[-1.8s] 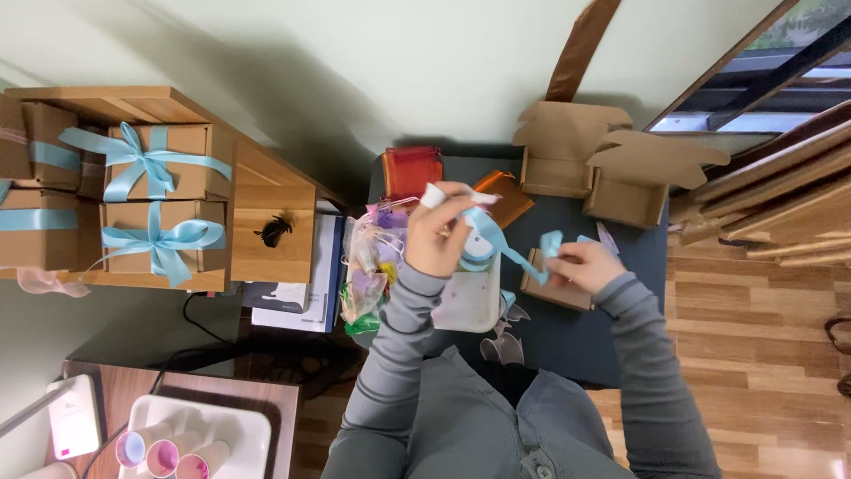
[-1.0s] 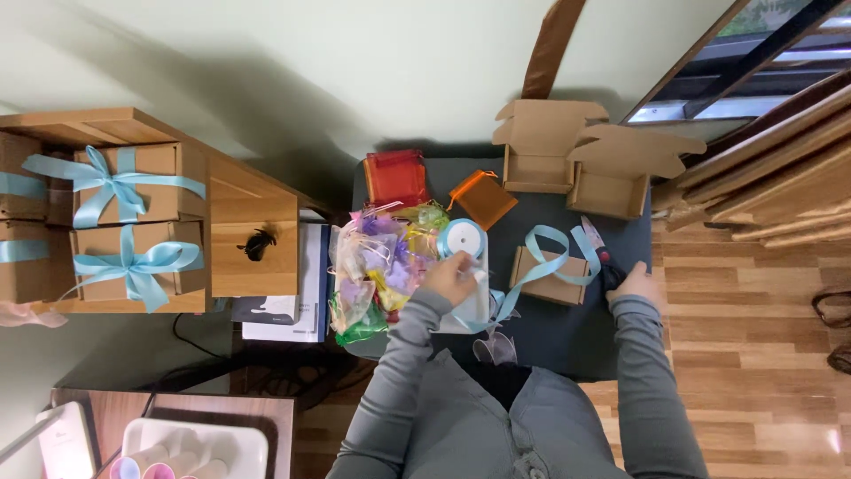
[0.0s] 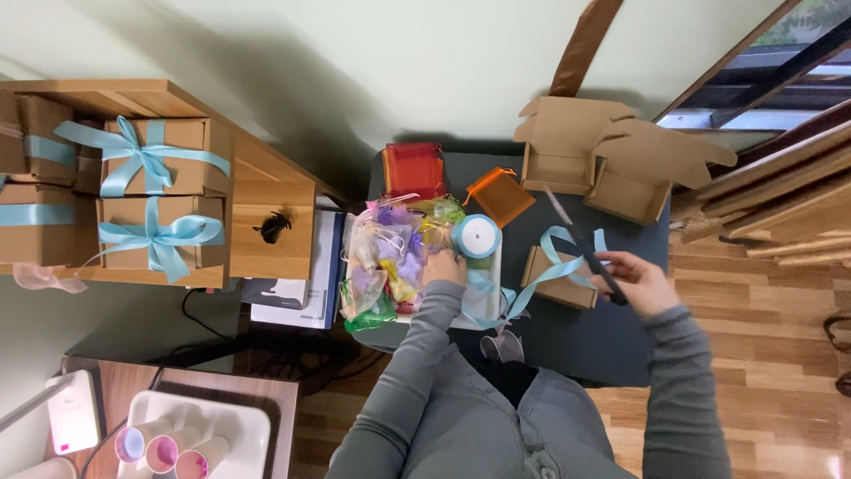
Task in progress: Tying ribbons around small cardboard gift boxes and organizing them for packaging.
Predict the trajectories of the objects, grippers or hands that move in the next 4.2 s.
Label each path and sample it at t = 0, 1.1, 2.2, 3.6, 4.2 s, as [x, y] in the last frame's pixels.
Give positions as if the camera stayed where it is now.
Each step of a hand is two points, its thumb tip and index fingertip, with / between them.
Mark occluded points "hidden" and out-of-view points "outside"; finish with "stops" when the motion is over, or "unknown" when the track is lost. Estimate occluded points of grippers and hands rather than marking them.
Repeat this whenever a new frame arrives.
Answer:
black-handled scissors: [589, 253] [490, 278] [482, 272] stops
right hand: [598, 282]/[597, 259] [507, 289]/[499, 290] [497, 280]/[490, 283] [494, 279]/[492, 283] [490, 285]/[491, 283]

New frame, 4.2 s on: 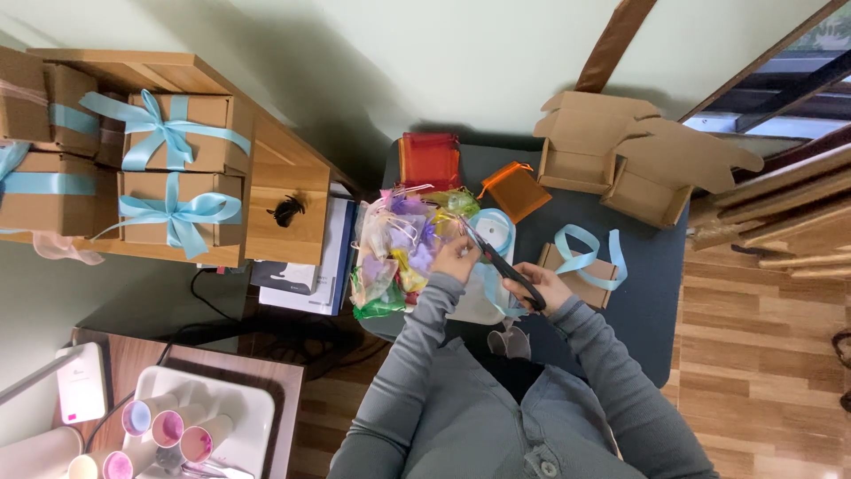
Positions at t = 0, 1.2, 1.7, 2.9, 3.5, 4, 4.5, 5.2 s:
light blue satin ribbon length: [568, 266] [568, 268] [567, 267] [573, 265] [568, 268] [573, 253] [614, 245] [594, 235]
black-handled scissors: [500, 263] [499, 261] [500, 262] [654, 272] [647, 260] [690, 256] stops
left hand: [478, 251]/[475, 251] [474, 238]/[471, 237] [476, 241]/[474, 236] [508, 238]/[491, 208] [550, 285]/[540, 275] [565, 259]/[558, 254] [536, 247]/[537, 239] [558, 295]/[584, 253]
right hand: [504, 281]/[505, 279] [511, 270]/[503, 278] [506, 275]/[503, 278] [641, 299]/[657, 281] [649, 296]/[661, 269] [571, 275]/[579, 246] [688, 249]/[676, 253] [634, 276]/[650, 260]

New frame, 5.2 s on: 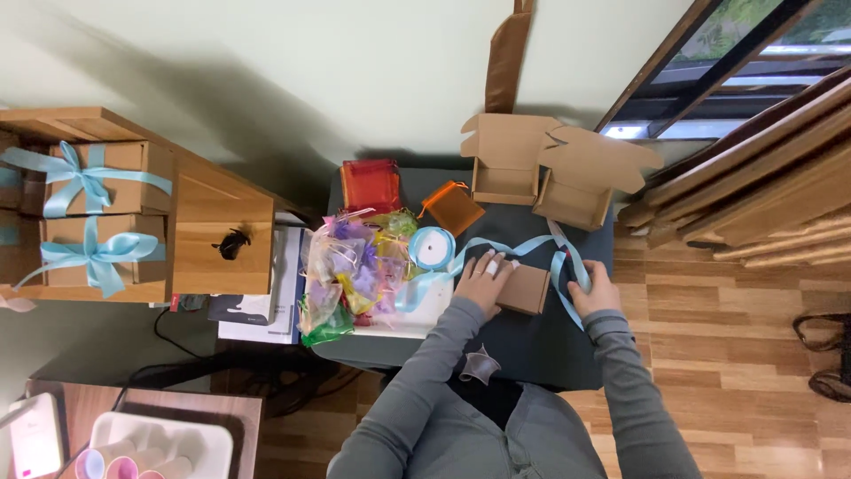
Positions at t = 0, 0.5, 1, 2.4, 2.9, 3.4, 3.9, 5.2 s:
light blue satin ribbon length: [529, 245] [502, 248] [502, 248] [510, 298] [554, 284] [498, 256] [506, 260] [556, 298]
small closed cardboard box: [519, 287] [514, 305] [514, 300] [509, 253] [515, 290] [524, 297] [528, 316] [515, 287]
left hand: [497, 308]/[515, 264] [501, 309]/[490, 282] [501, 287]/[482, 275] [474, 244]/[483, 253] [490, 271]/[493, 274] [496, 269]/[504, 266] [505, 280]/[516, 279] [462, 264]/[464, 259]
right hand: [570, 281]/[583, 264] [557, 322]/[531, 281] [532, 304]/[543, 294] [514, 293]/[514, 295] [546, 289]/[542, 281] [545, 308]/[540, 311] [526, 294]/[519, 284] [558, 301]/[555, 299]

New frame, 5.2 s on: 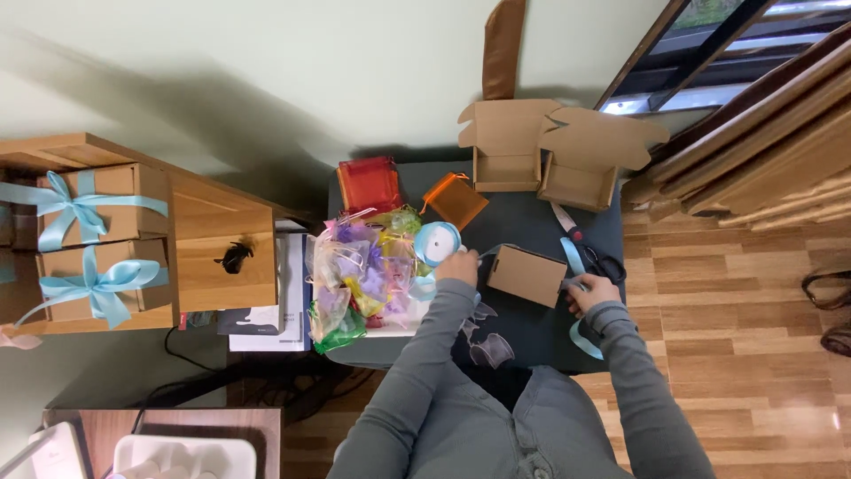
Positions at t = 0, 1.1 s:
light blue satin ribbon length: [569, 283] [474, 275]
left hand: [472, 257]/[473, 252] [461, 282]/[457, 281]
right hand: [571, 286]/[568, 283] [527, 310]/[526, 253]

